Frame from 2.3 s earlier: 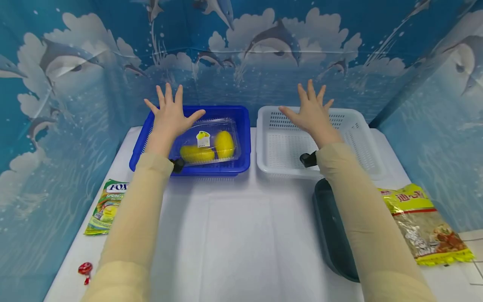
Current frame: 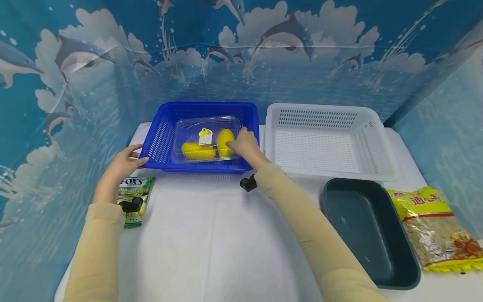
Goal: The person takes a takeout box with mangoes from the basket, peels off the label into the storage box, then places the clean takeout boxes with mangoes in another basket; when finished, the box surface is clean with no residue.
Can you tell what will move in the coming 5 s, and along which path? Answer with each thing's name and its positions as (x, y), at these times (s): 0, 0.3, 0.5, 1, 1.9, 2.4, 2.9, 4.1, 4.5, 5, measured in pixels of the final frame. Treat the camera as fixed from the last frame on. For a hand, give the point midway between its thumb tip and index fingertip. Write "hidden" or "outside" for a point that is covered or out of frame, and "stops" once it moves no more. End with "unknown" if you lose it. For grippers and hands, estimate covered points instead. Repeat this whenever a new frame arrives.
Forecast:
clear plastic takeout box with mangoes: (207, 140) (206, 140) (203, 140) (211, 125) (262, 225) (259, 220) stops
white and yellow label: (205, 137) (203, 137) (201, 138) (209, 121) (261, 224) stops
left hand: (152, 150) (153, 150) (152, 150) (153, 150) (153, 150) (157, 153) (223, 199) (230, 201) stops
right hand: (243, 135) (244, 137) (241, 137) (257, 123) (313, 226) (307, 225) (306, 225) (283, 197) (265, 211) (263, 211)

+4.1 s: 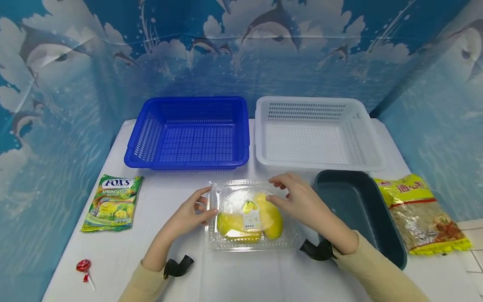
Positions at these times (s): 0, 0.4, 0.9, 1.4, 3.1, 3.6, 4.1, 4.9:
clear plastic takeout box with mangoes: (252, 216) (252, 215) (251, 216) (251, 216) (253, 216) (253, 216) (252, 214) (302, 126)
white and yellow label: (251, 216) (251, 216) (251, 217) (251, 217) (340, 213) stops
left hand: (222, 199) (222, 199) (223, 199) (222, 200) (222, 200) (222, 199) (221, 195) (269, 108)
right hand: (275, 192) (257, 207) (256, 207) (256, 206) (383, 162) (389, 150) stops

